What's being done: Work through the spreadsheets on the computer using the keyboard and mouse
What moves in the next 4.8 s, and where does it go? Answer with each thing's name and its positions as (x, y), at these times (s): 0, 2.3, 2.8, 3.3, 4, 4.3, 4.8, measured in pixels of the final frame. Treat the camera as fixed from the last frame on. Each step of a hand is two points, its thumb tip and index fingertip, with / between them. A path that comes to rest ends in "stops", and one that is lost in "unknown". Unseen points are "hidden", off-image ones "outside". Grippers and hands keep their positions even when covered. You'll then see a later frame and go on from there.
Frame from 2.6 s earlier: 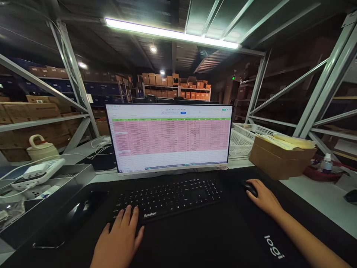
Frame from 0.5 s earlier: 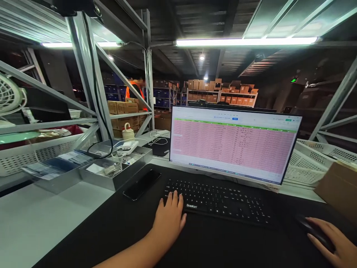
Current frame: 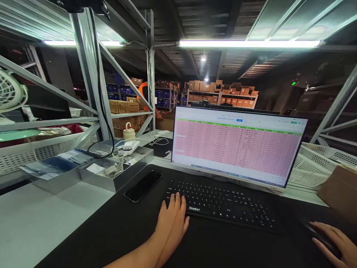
right hand: (316, 241)/(310, 224) (325, 237)/(315, 222) (326, 236)/(315, 221) (324, 237)/(313, 221) (319, 238)/(311, 225) (318, 240)/(310, 226) (316, 244)/(309, 227)

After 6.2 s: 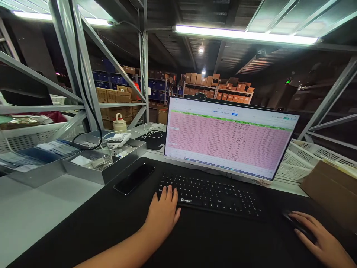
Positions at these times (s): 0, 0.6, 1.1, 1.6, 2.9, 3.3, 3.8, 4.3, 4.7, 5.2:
black computer mouse: (301, 226) (300, 226) (304, 226) (307, 225) (309, 226) (308, 225) (307, 225) (309, 226) (308, 226) (309, 222)
right hand: (295, 230)/(289, 216) (295, 230)/(289, 217) (299, 230)/(294, 217) (300, 226)/(298, 216) (304, 227)/(301, 216) (304, 226)/(299, 213) (303, 227)/(302, 212) (304, 226)/(302, 214) (303, 226)/(303, 214) (306, 225)/(306, 214)

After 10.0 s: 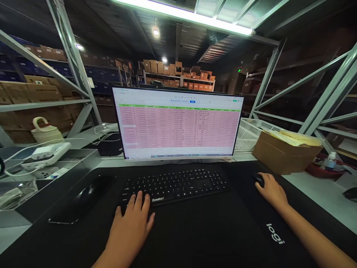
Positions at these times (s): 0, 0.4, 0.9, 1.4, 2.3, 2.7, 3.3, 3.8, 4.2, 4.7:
right hand: (258, 181)/(259, 174) (257, 181)/(259, 174) (257, 181)/(257, 174) (257, 181)/(257, 173) (256, 180)/(256, 173) (254, 179)/(253, 173) stops

